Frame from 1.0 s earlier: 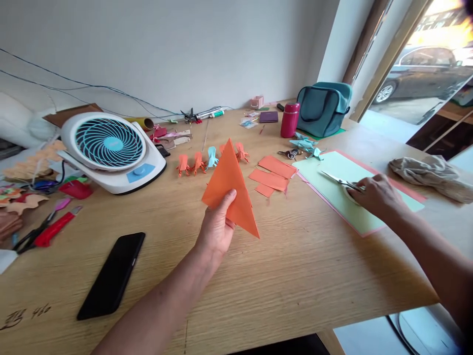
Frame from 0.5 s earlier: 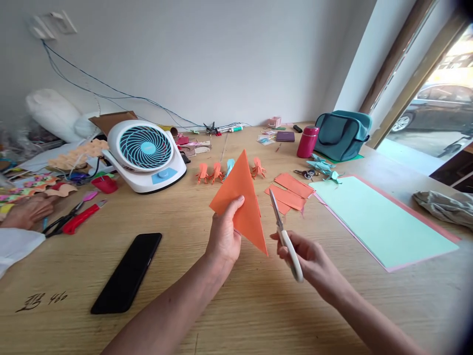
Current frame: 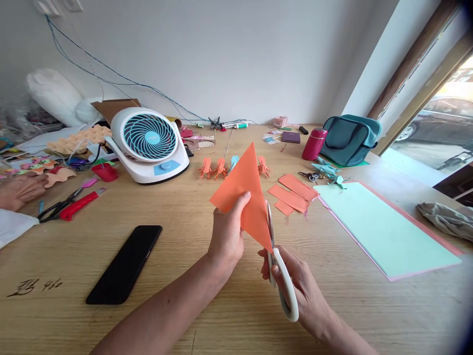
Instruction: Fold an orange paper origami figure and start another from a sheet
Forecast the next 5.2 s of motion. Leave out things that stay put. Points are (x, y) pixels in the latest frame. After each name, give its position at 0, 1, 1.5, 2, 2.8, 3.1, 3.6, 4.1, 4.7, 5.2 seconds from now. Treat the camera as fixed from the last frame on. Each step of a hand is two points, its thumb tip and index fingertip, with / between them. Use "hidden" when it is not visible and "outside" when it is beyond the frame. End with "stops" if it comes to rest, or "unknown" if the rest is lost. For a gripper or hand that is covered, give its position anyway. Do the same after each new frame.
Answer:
orange folded paper triangle: (245, 195) (246, 194) (244, 195) (248, 200) (250, 201) (250, 200) (248, 198) (268, 233) (250, 273) (253, 274)
white-handled scissors: (276, 256) (276, 253) (275, 253) (277, 250) (277, 249) (282, 243) (377, 231) (397, 247) stops
left hand: (250, 191)/(247, 190) (253, 191)/(250, 192) (254, 190)/(248, 190) (256, 195)/(251, 194) (258, 197)/(253, 198) (258, 197)/(253, 197) (256, 198)/(247, 196) (276, 236)/(268, 229) (254, 284)/(253, 264) (223, 278)/(225, 279)
right hand: (269, 261)/(265, 271) (268, 263)/(261, 267) (268, 263)/(262, 269) (270, 259)/(270, 273) (271, 258)/(271, 275) (275, 251)/(273, 264) (377, 241)/(382, 238) (284, 243)/(283, 243) (263, 276)/(272, 274) (269, 261)/(284, 270)

